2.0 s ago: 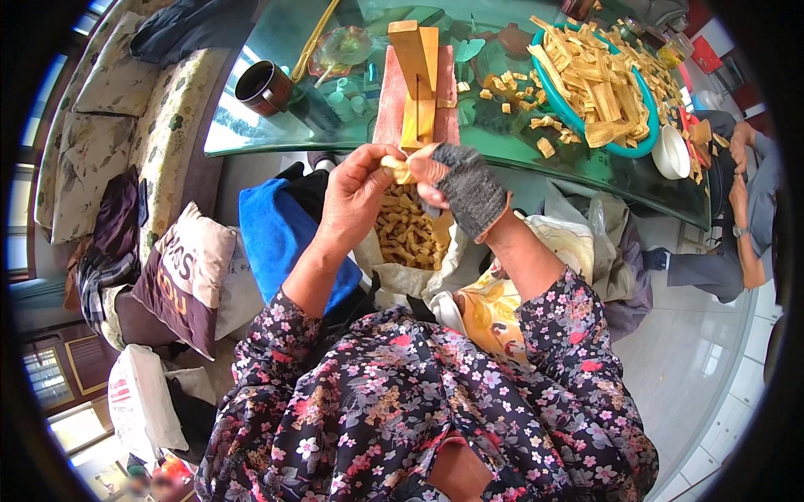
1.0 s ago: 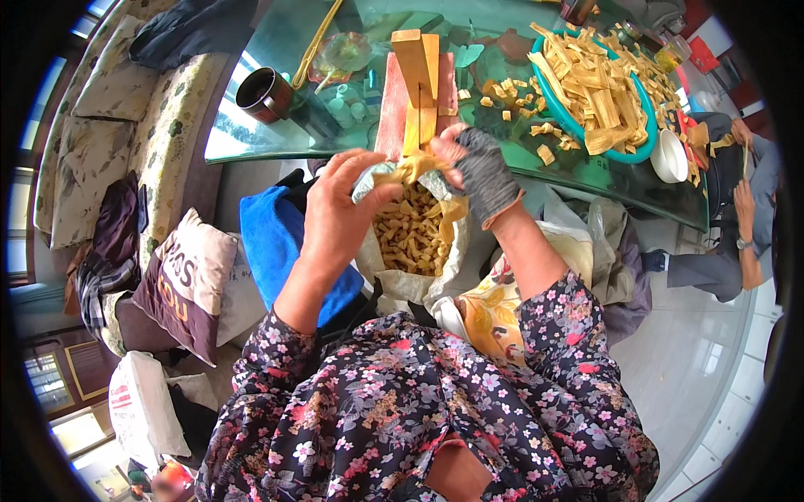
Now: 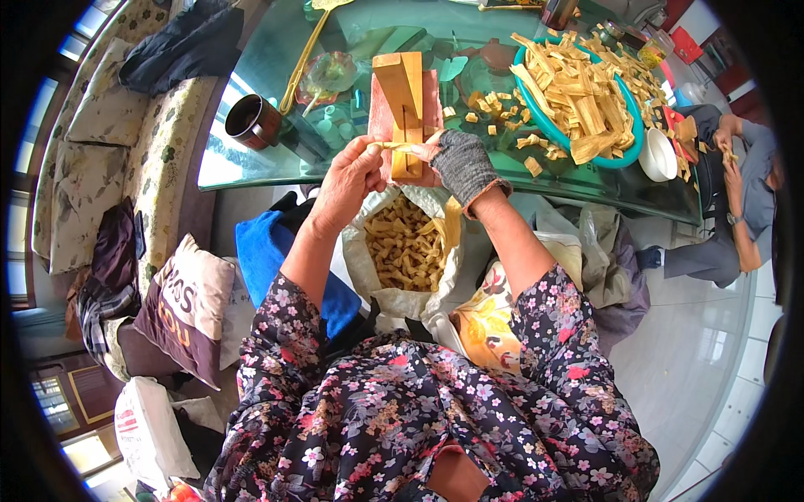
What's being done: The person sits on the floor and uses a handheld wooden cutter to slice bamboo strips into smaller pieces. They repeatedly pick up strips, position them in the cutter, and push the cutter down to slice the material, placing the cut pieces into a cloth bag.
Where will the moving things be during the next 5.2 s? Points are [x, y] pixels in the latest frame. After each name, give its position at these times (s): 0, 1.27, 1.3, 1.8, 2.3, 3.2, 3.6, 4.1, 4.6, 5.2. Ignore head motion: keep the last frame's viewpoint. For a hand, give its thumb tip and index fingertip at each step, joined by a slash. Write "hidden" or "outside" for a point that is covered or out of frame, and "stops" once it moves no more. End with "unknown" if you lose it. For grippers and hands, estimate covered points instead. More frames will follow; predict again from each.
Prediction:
long yellow strip: [404, 147] [394, 213] [394, 213] [389, 223] [390, 193] [387, 196] [417, 206] [405, 213] [384, 241] [397, 167]
left hand: [376, 146]/[387, 144] [402, 216]/[413, 216] [402, 218]/[414, 218] [367, 216]/[378, 191] [381, 201]/[394, 187] [379, 199]/[378, 193] [408, 221]/[402, 218] [391, 234]/[382, 197] [365, 245]/[368, 233] [379, 168]/[385, 165]
right hand: [413, 149]/[424, 155] [385, 204]/[391, 197] [387, 202]/[391, 195] [385, 196]/[379, 207] [394, 203]/[396, 189] [394, 200]/[395, 197] [412, 167]/[415, 179] [398, 185]/[412, 190] [378, 258]/[394, 244] [405, 165]/[424, 170]

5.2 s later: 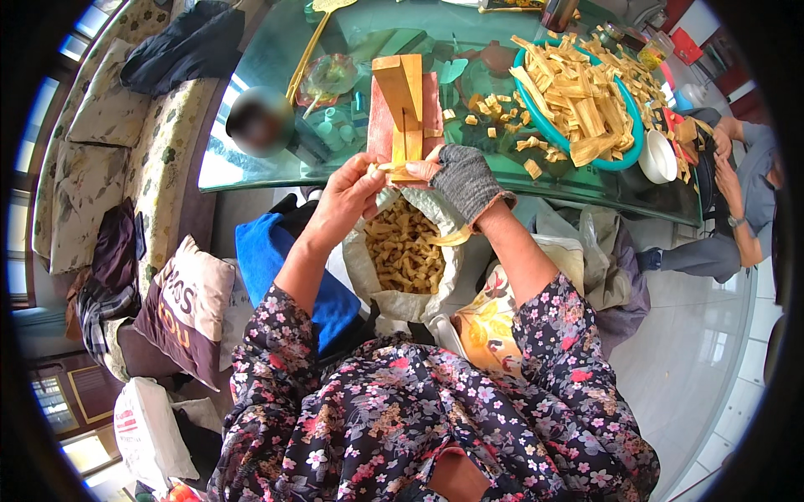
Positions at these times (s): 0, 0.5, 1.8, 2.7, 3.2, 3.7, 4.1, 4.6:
long yellow strip: [400, 171] [410, 139] [410, 185] [427, 150] [493, 200] [374, 255] [375, 245] [385, 211]
knotted yellow strip piece: hidden hidden [358, 152] [381, 139] hidden hidden hidden hidden
left hand: [381, 171]/[387, 169] [385, 137]/[390, 140] [383, 157]/[389, 162] [395, 150]/[397, 156] [394, 239]/[386, 220] [377, 222]/[402, 224] [378, 234]/[387, 230] [383, 230]/[387, 228]
right hand: [408, 169]/[426, 174] [415, 138]/[424, 141] [394, 195]/[393, 187] [410, 156]/[410, 156] [502, 106]/[497, 123] [370, 258]/[378, 236] [375, 268]/[376, 244] [382, 221]/[387, 206]

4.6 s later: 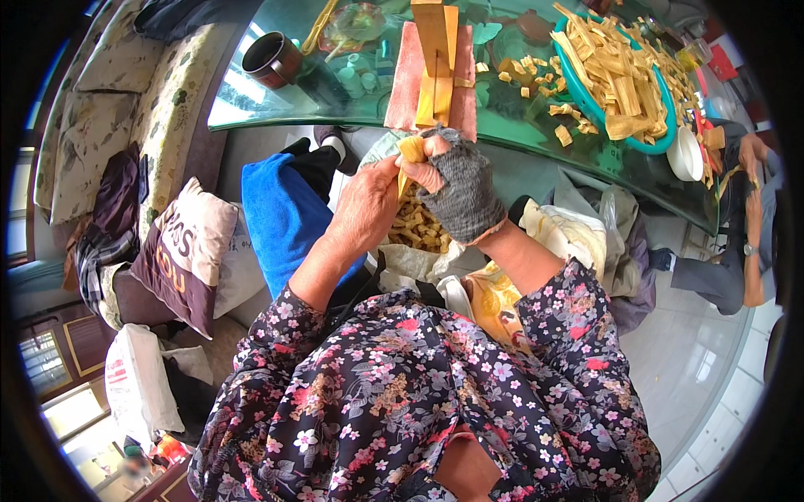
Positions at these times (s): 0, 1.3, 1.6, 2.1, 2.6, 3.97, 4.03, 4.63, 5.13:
long yellow strip: [410, 156] [394, 163] [392, 156] [415, 152] [413, 147] [411, 220] [412, 208] [437, 105] [447, 89]
left hand: [405, 177]/[408, 176] [396, 154]/[396, 147] [389, 153]/[394, 145] [424, 177]/[410, 150] [421, 155]/[412, 158] [396, 253]/[382, 257] [392, 231]/[378, 232] [413, 103]/[418, 109] [424, 83]/[422, 92]
right hand: [406, 166]/[413, 150] [405, 185]/[397, 172] [407, 161]/[408, 170] [424, 138]/[425, 150] [423, 140]/[422, 145] [402, 190]/[422, 177] [404, 175]/[422, 165] [449, 104]/[460, 112] [451, 86]/[462, 91]

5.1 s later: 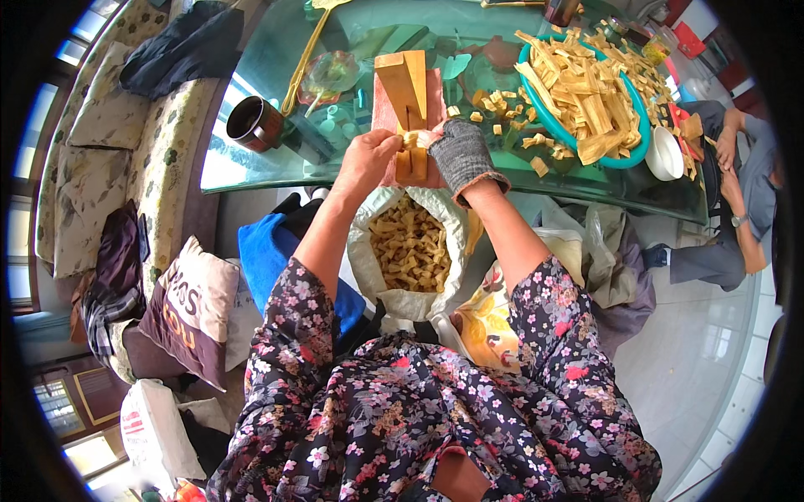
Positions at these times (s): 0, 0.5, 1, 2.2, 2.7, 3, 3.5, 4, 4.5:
long yellow strip: [418, 139] [436, 199] [388, 200] [379, 207] [379, 239] [391, 209] [376, 224] [382, 216] [398, 200]
left hand: [396, 137]/[396, 145] [372, 169]/[390, 163] [388, 210]/[411, 213] [368, 217]/[375, 211] [396, 223]/[404, 214] [381, 230]/[391, 214] [377, 221]/[377, 211] [373, 208]/[372, 203] [387, 213]/[385, 203]
right hand: [422, 136]/[433, 138] [427, 150]/[422, 158] [393, 212]/[391, 200] [410, 211]/[405, 204] [386, 240]/[378, 227] [397, 201]/[389, 199] [383, 234]/[387, 219] [395, 213]/[389, 226] [413, 173]/[402, 197]

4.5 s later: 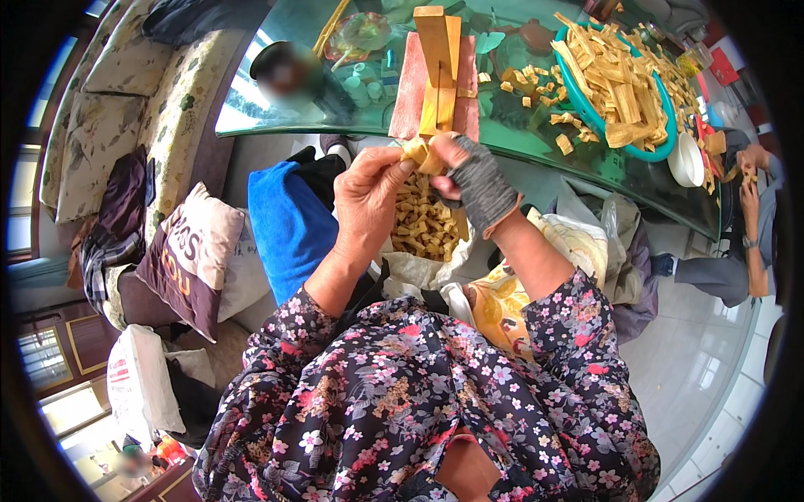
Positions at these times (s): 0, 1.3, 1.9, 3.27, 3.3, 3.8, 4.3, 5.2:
long yellow strip: [422, 154] [414, 119] [394, 168] [418, 156] [420, 153] [414, 157] [452, 177] [416, 188]
left hand: [410, 165]/[408, 155] [383, 148]/[387, 143] [383, 145]/[393, 151] [414, 164]/[420, 158] [415, 165]/[421, 157] [410, 160]/[406, 155] [446, 190]/[440, 191] [399, 188]/[406, 172]
right hand: [442, 128]/[426, 153] [420, 151]/[418, 158] [413, 173]/[414, 171] [418, 167]/[430, 156] [421, 163]/[430, 153] [424, 152]/[427, 164] [439, 133]/[450, 142] [404, 195]/[408, 188]

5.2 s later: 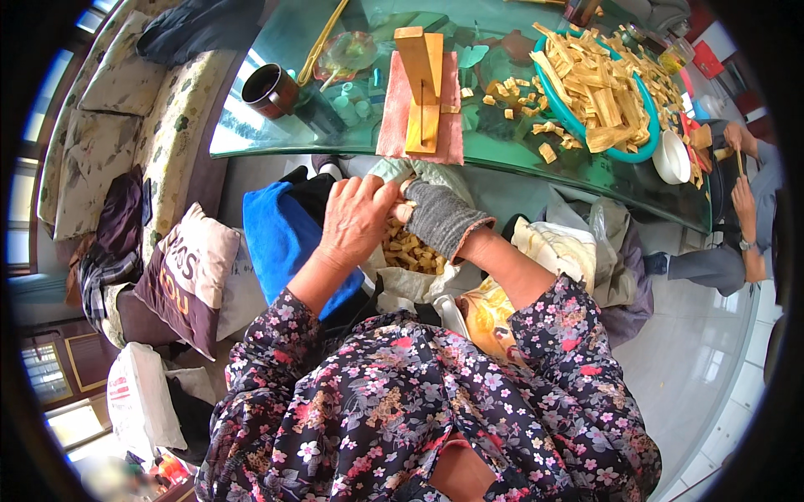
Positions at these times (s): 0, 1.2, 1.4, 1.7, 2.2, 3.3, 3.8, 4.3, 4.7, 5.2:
long yellow strip: [402, 205] [427, 116] [436, 133] [442, 150] [404, 177] [413, 158] [407, 191] [413, 184] [412, 238] hidden
knotted yellow strip piece: hidden hidden [414, 128] [391, 150] [357, 164] [368, 177] hidden hidden hidden hidden
left hand: [386, 205]/[392, 189] [406, 112]/[408, 113] [402, 124]/[403, 126] [387, 148]/[400, 135] [391, 153]/[394, 156] [339, 156]/[374, 155] [399, 201]/[406, 197] [415, 187]/[406, 179] [393, 249]/[410, 230] [412, 233]/[408, 218]
right hand: [391, 212]/[395, 205] [434, 117]/[440, 119] [434, 125]/[445, 134] [453, 118]/[431, 141] [412, 160]/[405, 176] [413, 181]/[419, 202] [400, 196]/[409, 186] [407, 167]/[409, 195] [425, 230]/[449, 263] [410, 215]/[417, 219]

